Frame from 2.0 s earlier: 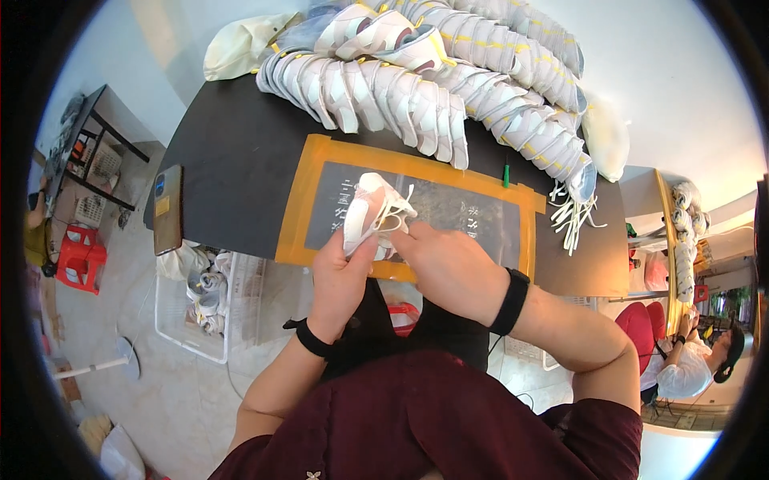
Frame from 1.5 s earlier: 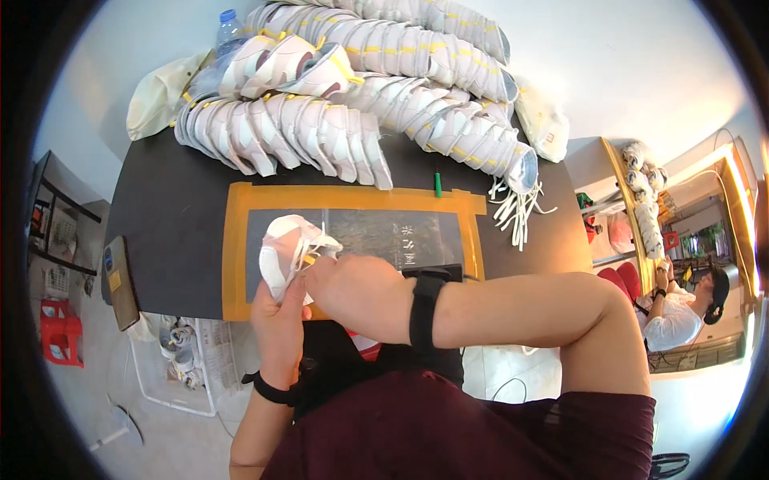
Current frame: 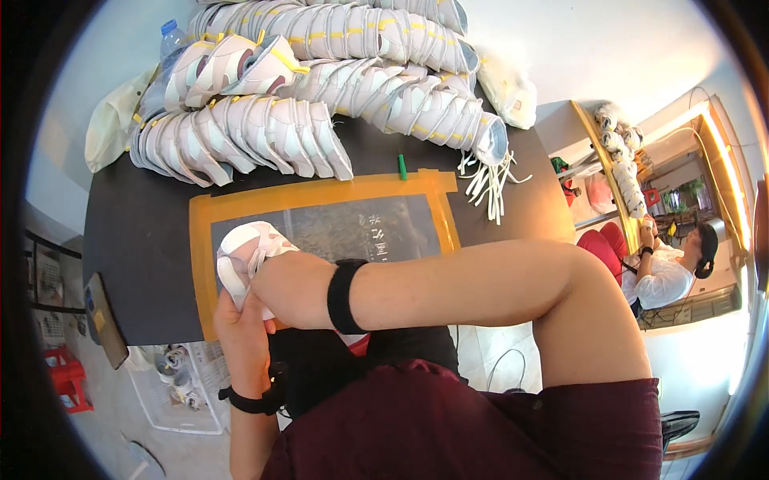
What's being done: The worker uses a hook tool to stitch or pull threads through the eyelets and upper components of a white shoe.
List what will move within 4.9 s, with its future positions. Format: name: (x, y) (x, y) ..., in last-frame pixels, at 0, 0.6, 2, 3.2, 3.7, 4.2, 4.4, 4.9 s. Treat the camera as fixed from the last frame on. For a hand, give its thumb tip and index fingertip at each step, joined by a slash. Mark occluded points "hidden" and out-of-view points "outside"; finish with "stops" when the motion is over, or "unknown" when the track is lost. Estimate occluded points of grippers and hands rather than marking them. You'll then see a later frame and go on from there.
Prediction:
white and pink laced shoe upper: (249, 256) (276, 261) (374, 373) (379, 384) (380, 383) (334, 338) stops
wooden-handled hook tool: hidden hidden (371, 325) (367, 343) (365, 333) (420, 274) (398, 276) (386, 290)
left hand: (254, 283)/(256, 278) (277, 289)/(268, 281) (344, 376)/(360, 372) (349, 392)/(363, 388) (354, 395)/(370, 391) (327, 358)/(318, 334) (306, 342)/(306, 313) (294, 326)/(301, 305)
right hand: (279, 313)/(277, 317) (312, 306)/(307, 296) (379, 350)/(373, 327) (365, 361)/(357, 353) (355, 353)/(354, 351) (397, 285)/(373, 289) (377, 291)/(349, 285) (372, 313)/(355, 310)

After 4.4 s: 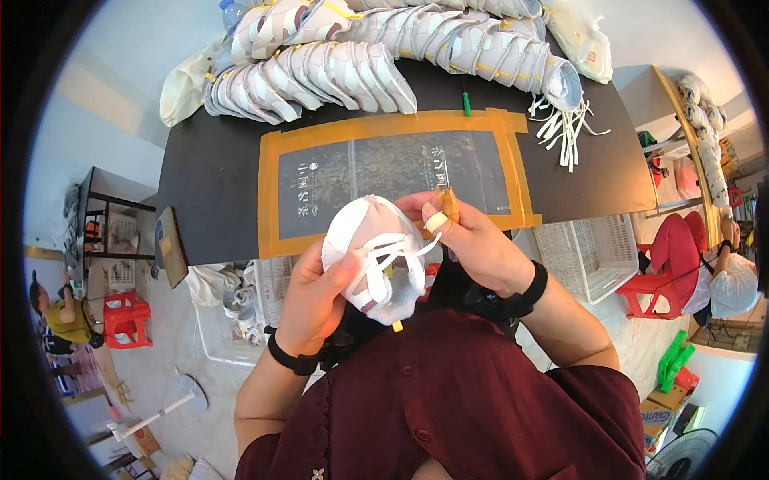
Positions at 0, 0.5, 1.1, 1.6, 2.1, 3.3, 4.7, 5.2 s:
white and pink laced shoe upper: (374, 257) (379, 259) (354, 200) (356, 223) (344, 222) (350, 205) (354, 219) (364, 227)
wooden-handled hook tool: (449, 200) (441, 220) (433, 194) (443, 195) (428, 202) (432, 228) (381, 270) (433, 213)
left hand: (347, 257)/(355, 233) (338, 239)/(351, 223) (372, 252)/(353, 201) (318, 269)/(341, 206) (371, 246)/(352, 216) (339, 226)/(339, 197) (357, 249)/(358, 225) (357, 244)/(359, 220)
right hand: (424, 211)/(400, 207) (423, 240)/(408, 238) (412, 198)/(396, 194) (425, 208)/(417, 204) (405, 217)/(395, 211) (404, 226)/(412, 228) (397, 253)/(382, 248) (398, 236)/(397, 223)

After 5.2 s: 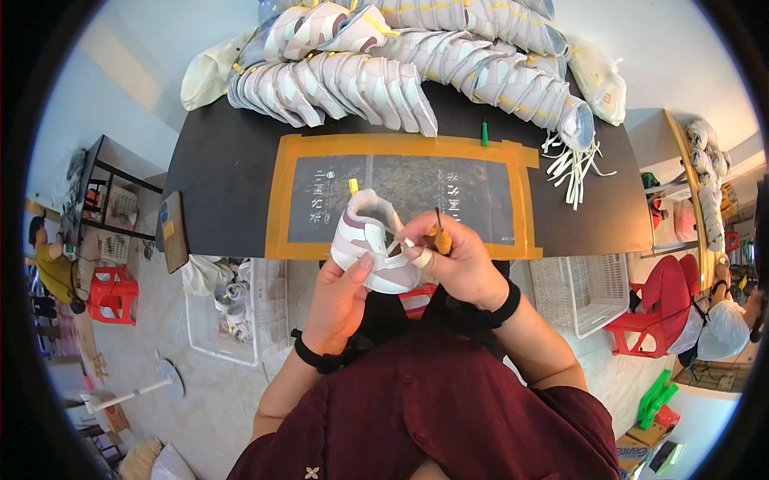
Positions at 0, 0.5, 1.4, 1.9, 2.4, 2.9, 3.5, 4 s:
white and pink laced shoe upper: (374, 242) (372, 243) (368, 243) (364, 242) (359, 237) (359, 237) (334, 192) (349, 193)
wooden-handled hook tool: (442, 236) (434, 224) (415, 241) (413, 241) (413, 235) (414, 235) (384, 232) (392, 221)
left hand: (364, 257)/(368, 234) (367, 257)/(367, 231) (371, 259)/(370, 233) (383, 263)/(381, 242) (377, 256)/(375, 234) (378, 258)/(379, 242) (346, 200)/(349, 186) (362, 207)/(364, 191)
right hand: (406, 255)/(406, 242) (404, 243)/(405, 242) (401, 256)/(403, 244) (395, 251)/(402, 244) (398, 250)/(395, 239) (391, 250)/(395, 240) (398, 238)/(396, 226) (401, 223)/(391, 211)

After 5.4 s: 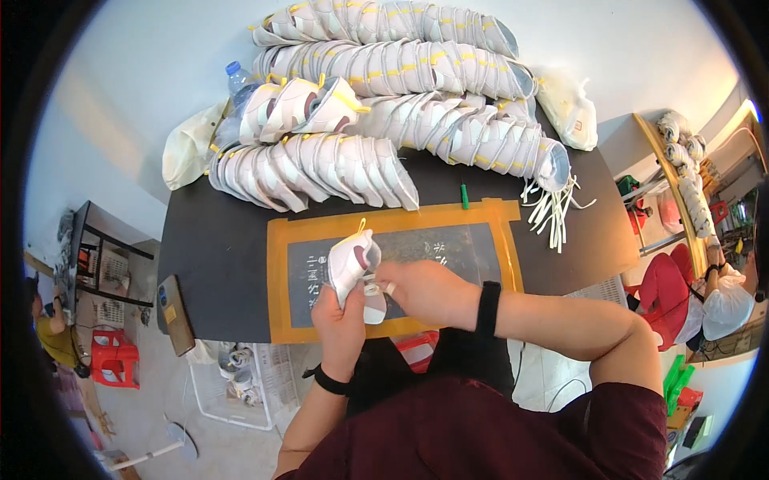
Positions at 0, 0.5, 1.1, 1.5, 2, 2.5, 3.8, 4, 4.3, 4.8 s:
white and pink laced shoe upper: (356, 271) (349, 267) (346, 263) (354, 263) (406, 339) (411, 342) (378, 335) (375, 332) (379, 325) (374, 330)
wooden-handled hook tool: hidden hidden hidden hidden (413, 308) hidden (434, 314) (438, 314) (438, 314) (426, 317)
left hand: (358, 285)/(356, 280) (348, 284)/(346, 273) (350, 283)/(347, 273) (352, 281)/(350, 274) (388, 355)/(392, 304) (387, 346)/(383, 308) (355, 358)/(355, 313) (340, 348)/(339, 309) (343, 341)/(338, 303) (347, 348)/(345, 305)
right hand: (386, 288)/(379, 283) (378, 294)/(374, 285) (368, 298)/(364, 284) (400, 324)/(397, 311) (400, 327)/(384, 302) (412, 339)/(398, 319) (442, 289)/(411, 315) (422, 332)/(410, 325) (423, 334)/(404, 320) (415, 333)/(397, 328)

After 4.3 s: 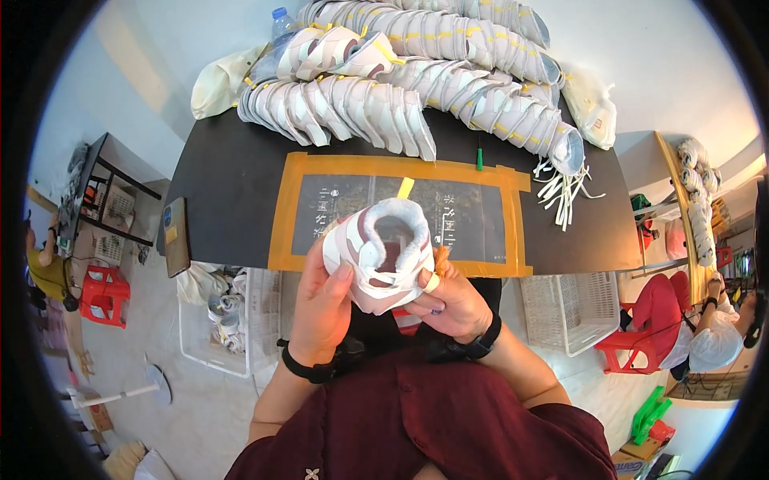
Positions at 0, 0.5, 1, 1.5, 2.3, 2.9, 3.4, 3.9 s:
white and pink laced shoe upper: (381, 256) (374, 261) (373, 211) (391, 225) (402, 233) (394, 237) (398, 238) (398, 244)
wooden-handled hook tool: (441, 256) (429, 255) (430, 238) (405, 262) (383, 259) (382, 266) (423, 235) (415, 219)
left hand: (342, 265)/(344, 229) (345, 275)/(350, 236) (382, 249)/(386, 231) (377, 235)/(384, 219) (380, 226)/(388, 214) (388, 232)/(386, 218) (390, 238)/(391, 215) (400, 245)/(393, 213)
right hand: (424, 272)/(406, 257) (416, 268)/(398, 262) (412, 245)/(409, 222) (417, 271)/(407, 250) (399, 265)/(400, 257) (402, 269)/(406, 257) (431, 260)/(438, 242) (418, 238)/(420, 220)

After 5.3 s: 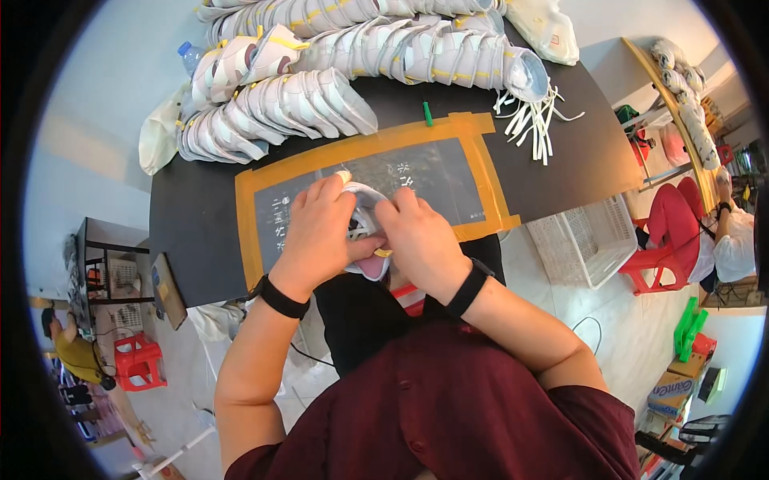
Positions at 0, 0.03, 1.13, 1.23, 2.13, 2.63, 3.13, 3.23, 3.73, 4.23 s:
wooden-handled hook tool: hidden hidden hidden hidden hidden hidden (362, 206) (362, 206) (371, 216) (362, 247)
left hand: (373, 244)/(353, 205) (373, 244)/(353, 204) (371, 243)/(353, 202) (370, 243)/(351, 202) (350, 222)/(350, 200) (347, 219)/(351, 210) (351, 214)/(346, 206) (350, 214)/(345, 207) stops
right hand: (388, 235)/(389, 221) (387, 234)/(387, 219) (378, 231)/(377, 219) (379, 228)/(378, 216) (382, 232)/(383, 218) (379, 233)/(382, 219) (379, 233)/(381, 218) (378, 234)/(381, 218) (380, 232)/(379, 214) (364, 264)/(360, 221)

